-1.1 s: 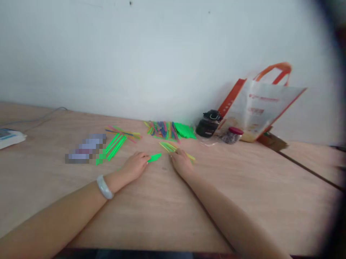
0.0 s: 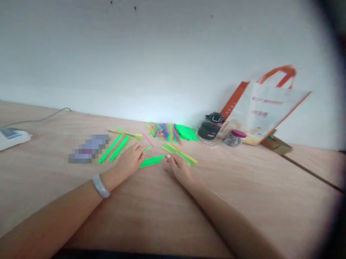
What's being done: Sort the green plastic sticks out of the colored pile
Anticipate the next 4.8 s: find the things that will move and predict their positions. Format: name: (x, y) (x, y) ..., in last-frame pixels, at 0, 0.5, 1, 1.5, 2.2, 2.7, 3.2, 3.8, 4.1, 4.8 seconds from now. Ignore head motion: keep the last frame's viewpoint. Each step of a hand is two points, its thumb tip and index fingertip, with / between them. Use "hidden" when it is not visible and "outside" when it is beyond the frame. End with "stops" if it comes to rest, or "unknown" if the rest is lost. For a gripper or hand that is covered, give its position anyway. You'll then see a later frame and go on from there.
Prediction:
pink plastic blade: (150, 143) (159, 163) (157, 153) (176, 148) (172, 153) hidden hidden hidden hidden (178, 159)
green plastic stick: (138, 155) (144, 168) (145, 167) (146, 168) (140, 164) hidden hidden hidden hidden hidden
orange plastic blade: hidden hidden hidden hidden hidden hidden hidden (128, 135) (149, 144) (157, 154)
green plastic stick: hidden hidden hidden hidden hidden hidden (110, 148) (116, 146) (138, 155) (144, 167)
left hand: (143, 153)/(147, 149) (154, 165)/(156, 165) (156, 163)/(155, 165) (157, 165)/(158, 168) (149, 163)/(155, 159) (151, 162)/(154, 157) (122, 144)/(123, 138) (124, 140)/(124, 141) (145, 152)/(146, 152) (156, 163)/(157, 165)
right hand: (168, 156)/(165, 161) (158, 161)/(158, 167) (160, 158)/(162, 167) (176, 149)/(173, 154) (173, 156)/(172, 157) (173, 154)/(173, 155) (172, 155)/(171, 156) (170, 156)/(168, 156) (165, 156)/(161, 160) (159, 160)/(159, 166)

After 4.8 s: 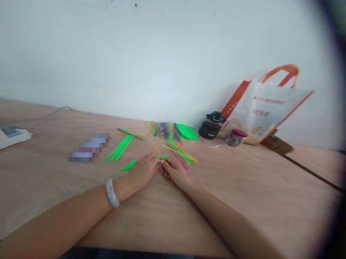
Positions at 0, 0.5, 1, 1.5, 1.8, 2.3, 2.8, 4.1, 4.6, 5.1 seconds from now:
orange plastic blade: (159, 155) (168, 153) (172, 153) (174, 154) (176, 155) (178, 157) (178, 157) (178, 157) hidden hidden
green plastic stick: (146, 168) (147, 168) (137, 167) hidden hidden hidden hidden hidden hidden hidden
blue plastic blade: (130, 134) (130, 134) (130, 134) (130, 134) (130, 134) (130, 134) (141, 133) (160, 153) (168, 154) (173, 152)
green plastic stick: hidden hidden hidden hidden hidden (118, 147) (128, 144) (146, 166) (146, 170) (142, 164)
left hand: (158, 164)/(159, 165) (157, 162)/(157, 165) (151, 165)/(156, 159) (154, 165)/(157, 160) (138, 148)/(139, 143) (121, 143)/(125, 141) (131, 143)/(135, 137) (157, 160)/(156, 164) (153, 168)/(160, 158) (152, 163)/(157, 158)
right hand: (160, 161)/(160, 166) (170, 153)/(167, 158) (172, 158)/(171, 159) (173, 158)/(172, 159) (170, 160)/(168, 160) (164, 161)/(163, 151) unknown

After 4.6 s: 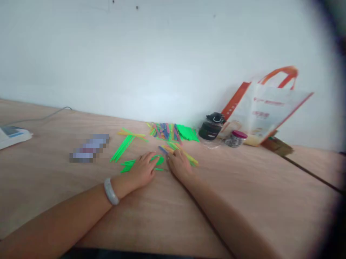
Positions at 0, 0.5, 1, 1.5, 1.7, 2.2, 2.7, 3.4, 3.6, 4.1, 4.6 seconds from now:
blue plastic blade: (168, 154) (172, 153) (176, 155) (176, 155) (176, 155) (176, 155) (176, 155) (176, 155) (176, 155) hidden hidden
orange plastic blade: hidden hidden hidden (132, 135) (131, 135) (143, 139) (162, 156) (160, 162) (163, 156) (169, 154) hidden
green plastic stick: hidden hidden hidden (119, 148) (119, 148) (131, 148) (148, 166) (145, 168) (148, 166) (136, 169) (134, 167)
left hand: (152, 168)/(160, 159) (152, 163)/(156, 158) (146, 155)/(149, 150) unknown
right hand: (170, 157)/(168, 156) (173, 156)/(171, 157) (169, 160)/(166, 160) (168, 161)/(164, 160) (170, 160)/(165, 158) (172, 153)/(167, 154) (161, 158)/(161, 165) (158, 161)/(158, 168) (165, 154)/(164, 162) (173, 156)/(171, 157) (170, 158)/(169, 160)

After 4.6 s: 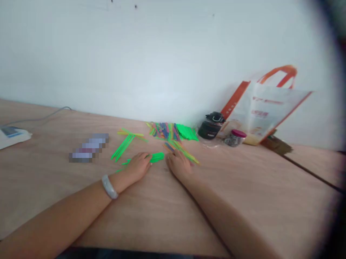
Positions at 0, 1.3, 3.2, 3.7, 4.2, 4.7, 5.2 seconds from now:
green plastic blade: (136, 137) (163, 148) hidden hidden hidden hidden hidden
green plastic stick: (125, 147) (149, 158) (142, 161) hidden hidden hidden hidden
left hand: (151, 163)/(153, 158) (151, 160)/(154, 157) (151, 164)/(155, 155) (152, 162)/(155, 157) (148, 156)/(149, 157) (146, 155)/(150, 157) (150, 156)/(149, 157)

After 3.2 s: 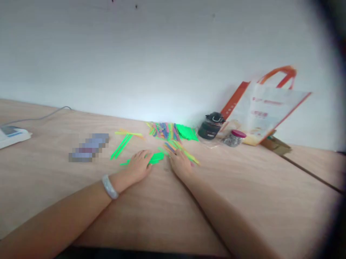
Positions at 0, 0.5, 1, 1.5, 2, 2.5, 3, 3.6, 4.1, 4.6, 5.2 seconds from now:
yellow plastic blade: (129, 134) (129, 134) (129, 134) (129, 134) (129, 134) (129, 134) (148, 136) (158, 151) (164, 150) (169, 153) (174, 154)
green plastic stick: (119, 147) (119, 147) (119, 147) (119, 147) (119, 147) (119, 147) (134, 144) (145, 165) (146, 166) (141, 165) (141, 164)
left hand: (150, 164)/(155, 155) (151, 163)/(154, 157) (147, 156)/(148, 158) (146, 155)/(150, 157) (150, 156)/(149, 157) (125, 143)/(126, 141) (133, 144)/(136, 142) (154, 162)/(156, 161) (154, 162)/(154, 164) (151, 166)/(154, 155) (153, 162)/(152, 153)

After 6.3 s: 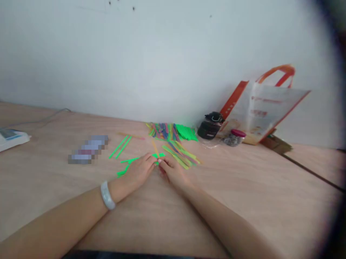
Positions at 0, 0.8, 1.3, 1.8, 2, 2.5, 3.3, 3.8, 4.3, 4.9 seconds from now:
orange plastic blade: (157, 153) (158, 154) (170, 153) (173, 153) (174, 154) (175, 156) (177, 159) hidden hidden hidden
orange plastic blade: (129, 135) (129, 135) (129, 135) (129, 135) (129, 135) (158, 143) (160, 162) (173, 152) (173, 154) hidden
green plastic stick: (118, 147) (118, 147) (118, 147) (118, 147) (118, 147) (142, 147) (144, 168) (143, 170) (142, 171) hidden
pink plastic blade: (133, 137) (133, 137) (133, 137) (133, 137) (133, 137) (133, 137) (133, 137) (133, 137) (133, 137) (144, 137)
green plastic stick: (124, 147) (124, 147) (124, 147) (124, 147) (124, 147) (124, 147) (124, 147) (124, 147) (124, 147) (131, 147)
left hand: (155, 164)/(156, 163) (156, 162)/(156, 163) (155, 168)/(161, 163) (154, 164)/(156, 158) (132, 147)/(135, 143) (140, 150)/(144, 147) (154, 163)/(154, 165) (154, 168)/(157, 167) (156, 170)/(156, 164) (130, 148)/(132, 147)
right hand: (159, 159)/(158, 164) (159, 158)/(158, 165) (172, 155)/(171, 152) (174, 155)/(172, 157) (171, 157)/(169, 157) (174, 148)/(169, 154) (158, 160)/(157, 167) (178, 153)/(176, 155) (169, 157)/(168, 158) (170, 154)/(168, 159)

